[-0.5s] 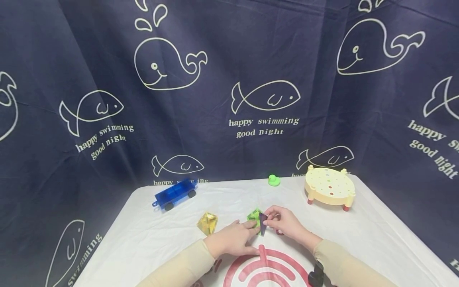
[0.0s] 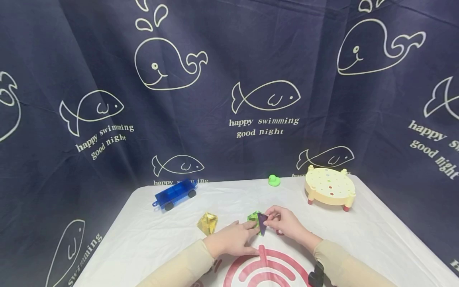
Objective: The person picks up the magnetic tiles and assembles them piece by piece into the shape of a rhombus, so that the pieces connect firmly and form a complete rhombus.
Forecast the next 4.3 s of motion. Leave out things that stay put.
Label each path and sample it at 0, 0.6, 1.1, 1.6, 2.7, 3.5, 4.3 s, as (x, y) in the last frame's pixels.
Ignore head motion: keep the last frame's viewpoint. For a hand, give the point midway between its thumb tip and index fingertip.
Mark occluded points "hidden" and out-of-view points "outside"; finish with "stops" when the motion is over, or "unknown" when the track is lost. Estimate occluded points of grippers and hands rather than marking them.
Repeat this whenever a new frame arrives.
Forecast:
yellow magnetic tile pyramid: (208, 222) (209, 222) (209, 222) (209, 222) (241, 221) (246, 221) (247, 221)
left hand: (265, 242) (233, 215) (214, 219) (215, 224) (245, 222) stops

